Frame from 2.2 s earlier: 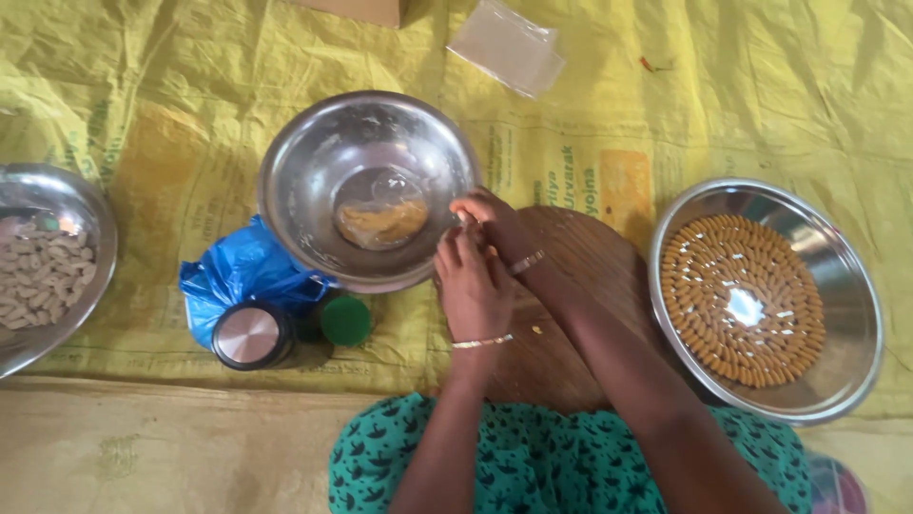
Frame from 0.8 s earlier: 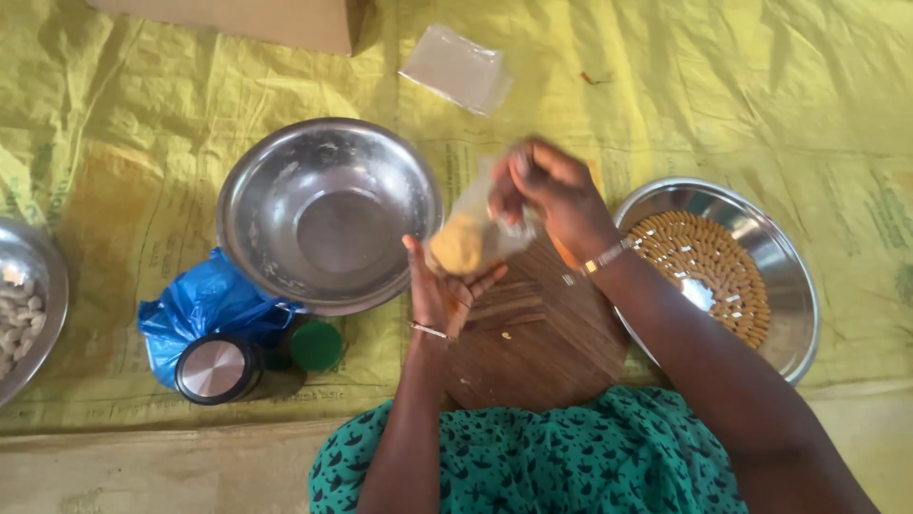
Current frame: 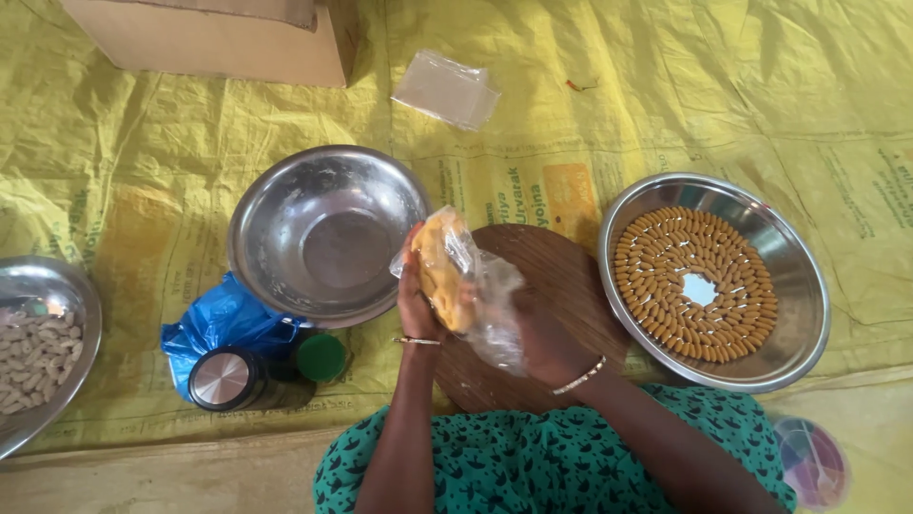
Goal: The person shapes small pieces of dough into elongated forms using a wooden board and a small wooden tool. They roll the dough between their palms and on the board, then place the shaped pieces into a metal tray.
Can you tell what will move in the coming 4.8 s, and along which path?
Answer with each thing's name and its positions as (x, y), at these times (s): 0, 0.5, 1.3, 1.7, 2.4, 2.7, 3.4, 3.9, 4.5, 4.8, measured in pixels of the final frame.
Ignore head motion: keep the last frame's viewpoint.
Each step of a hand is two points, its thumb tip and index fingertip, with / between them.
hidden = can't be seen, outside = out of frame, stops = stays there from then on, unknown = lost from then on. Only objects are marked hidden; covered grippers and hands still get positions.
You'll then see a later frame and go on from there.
clear plastic bag of orange dough: (454, 281) (459, 284) (503, 266) (507, 273) (488, 281) (472, 274) (420, 281) (424, 277) (451, 269) (444, 269)
left hand: (411, 255)/(420, 226) (413, 253)/(425, 214) (470, 273)/(470, 264) (464, 269)/(463, 263) (424, 256)/(417, 252) (489, 283)/(469, 263) (429, 274)/(422, 268) (428, 270)/(428, 261) (465, 275)/(450, 265) (474, 277)/(466, 265)
right hand: (486, 329)/(471, 306) (469, 319)/(469, 287) (492, 296)/(488, 270) (512, 296)/(501, 277) (490, 307)/(486, 281) (479, 299)/(480, 272) (438, 319)/(448, 277) (462, 324)/(457, 298) (487, 294)/(478, 270) (464, 312)/(469, 287)

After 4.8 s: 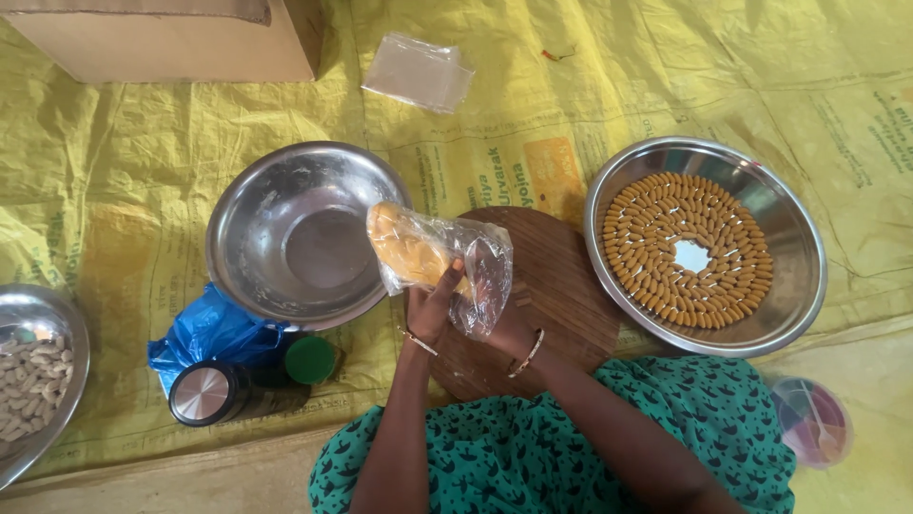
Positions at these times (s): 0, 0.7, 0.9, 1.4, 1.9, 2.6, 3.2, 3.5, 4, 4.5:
clear plastic bag of orange dough: (428, 258) (397, 261) (381, 265) (294, 265) stops
small piece of orange dough: hidden hidden (434, 343) (525, 303) (518, 315) (519, 320) (492, 274) (515, 304) (511, 306) (512, 295)
flat ridged wooden tool: (480, 301) (480, 301) (480, 301) (480, 301) (478, 287) (438, 265) (447, 264) (424, 266) stops
left hand: (456, 264)/(450, 252) (416, 258)/(404, 250) (397, 260)/(397, 254) (350, 253)/(342, 236) (453, 330)/(472, 300) (445, 331)/(449, 284) (445, 328)/(451, 284) (449, 335)/(433, 274) stops
right hand: (449, 301)/(454, 275) (448, 337)/(442, 320) (446, 356)/(431, 337) (514, 312)/(511, 309) (518, 308)/(510, 296) (534, 333)/(515, 323) (493, 281)/(488, 252) (523, 336)/(507, 319) (506, 305)/(498, 292) (493, 297)/(498, 285)

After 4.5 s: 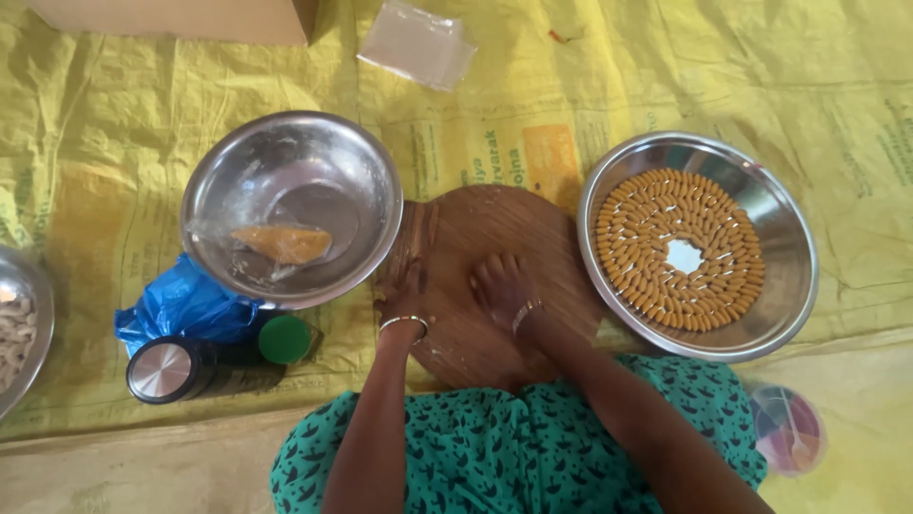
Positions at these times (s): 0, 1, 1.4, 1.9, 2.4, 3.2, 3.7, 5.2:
small piece of orange dough: (495, 284) (498, 261) (484, 304) (483, 332) (479, 299) (498, 226) (524, 285) (490, 278)
right hand: (476, 285)/(482, 273) (441, 246)/(465, 214) (482, 349)/(473, 318) (496, 352)/(470, 322) (482, 313)/(474, 293) (483, 181)/(489, 148) (521, 317)/(515, 280) (478, 258)/(469, 224)

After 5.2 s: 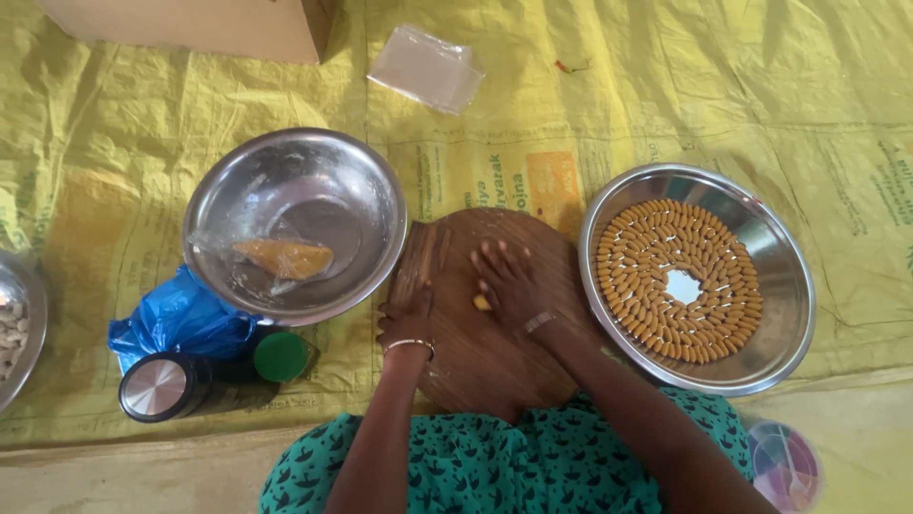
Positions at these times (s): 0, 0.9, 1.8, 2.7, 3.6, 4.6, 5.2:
small piece of orange dough: (489, 301) (491, 310) (499, 309) (505, 330) (513, 326) (490, 296) (501, 317)
left hand: (428, 340)/(422, 290) outside/(690, 490) outside/(706, 490) (431, 342)/(424, 291) (436, 349)/(421, 308) (449, 348)/(427, 311) (443, 347)/(425, 323)
right hand: (478, 281)/(470, 246) (488, 306)/(489, 272) (487, 314)/(491, 279) (491, 359)/(498, 318) (496, 356)/(485, 321) (488, 283)/(502, 248) (510, 309)/(506, 277)

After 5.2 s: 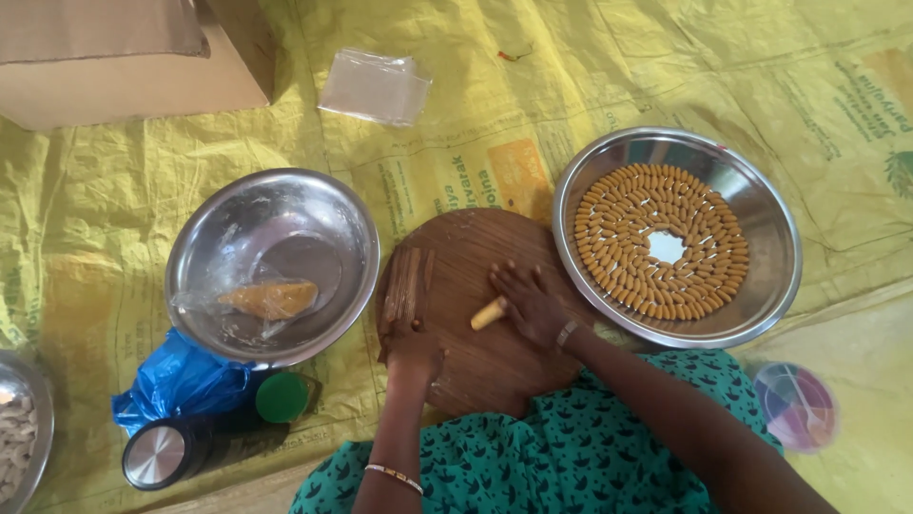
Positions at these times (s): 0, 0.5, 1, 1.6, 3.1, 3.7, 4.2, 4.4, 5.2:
small piece of orange dough: (494, 311) (482, 287) (494, 323) (514, 282) (517, 322) (490, 269) (505, 323) (510, 336) (485, 287)
right hand: (500, 302)/(491, 272) (481, 262)/(486, 227) (516, 338)/(507, 308) (511, 248)/(521, 211) (503, 344)/(495, 308) (448, 229)/(447, 193) (486, 353)/(466, 319) (500, 377)/(477, 348) (444, 262)/(447, 229)

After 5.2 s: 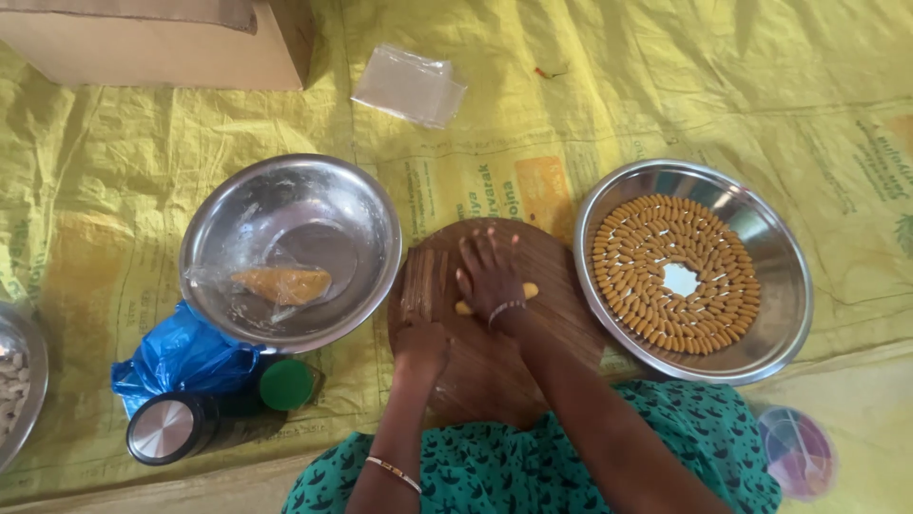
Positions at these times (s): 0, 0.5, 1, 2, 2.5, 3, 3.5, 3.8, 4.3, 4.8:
small piece of orange dough: (496, 298) (511, 346) (534, 293) (533, 314) (514, 256) (524, 301) (521, 278) (514, 288) (504, 345) (486, 292)
right hand: (459, 269)/(465, 236) (522, 354)/(510, 327) (530, 326)/(530, 288) (532, 374)/(535, 325) (472, 239)/(476, 200) (503, 344)/(502, 306) (454, 282)/(458, 240) (451, 268)/(478, 232) (486, 373)/(481, 348) (476, 249)/(486, 219)

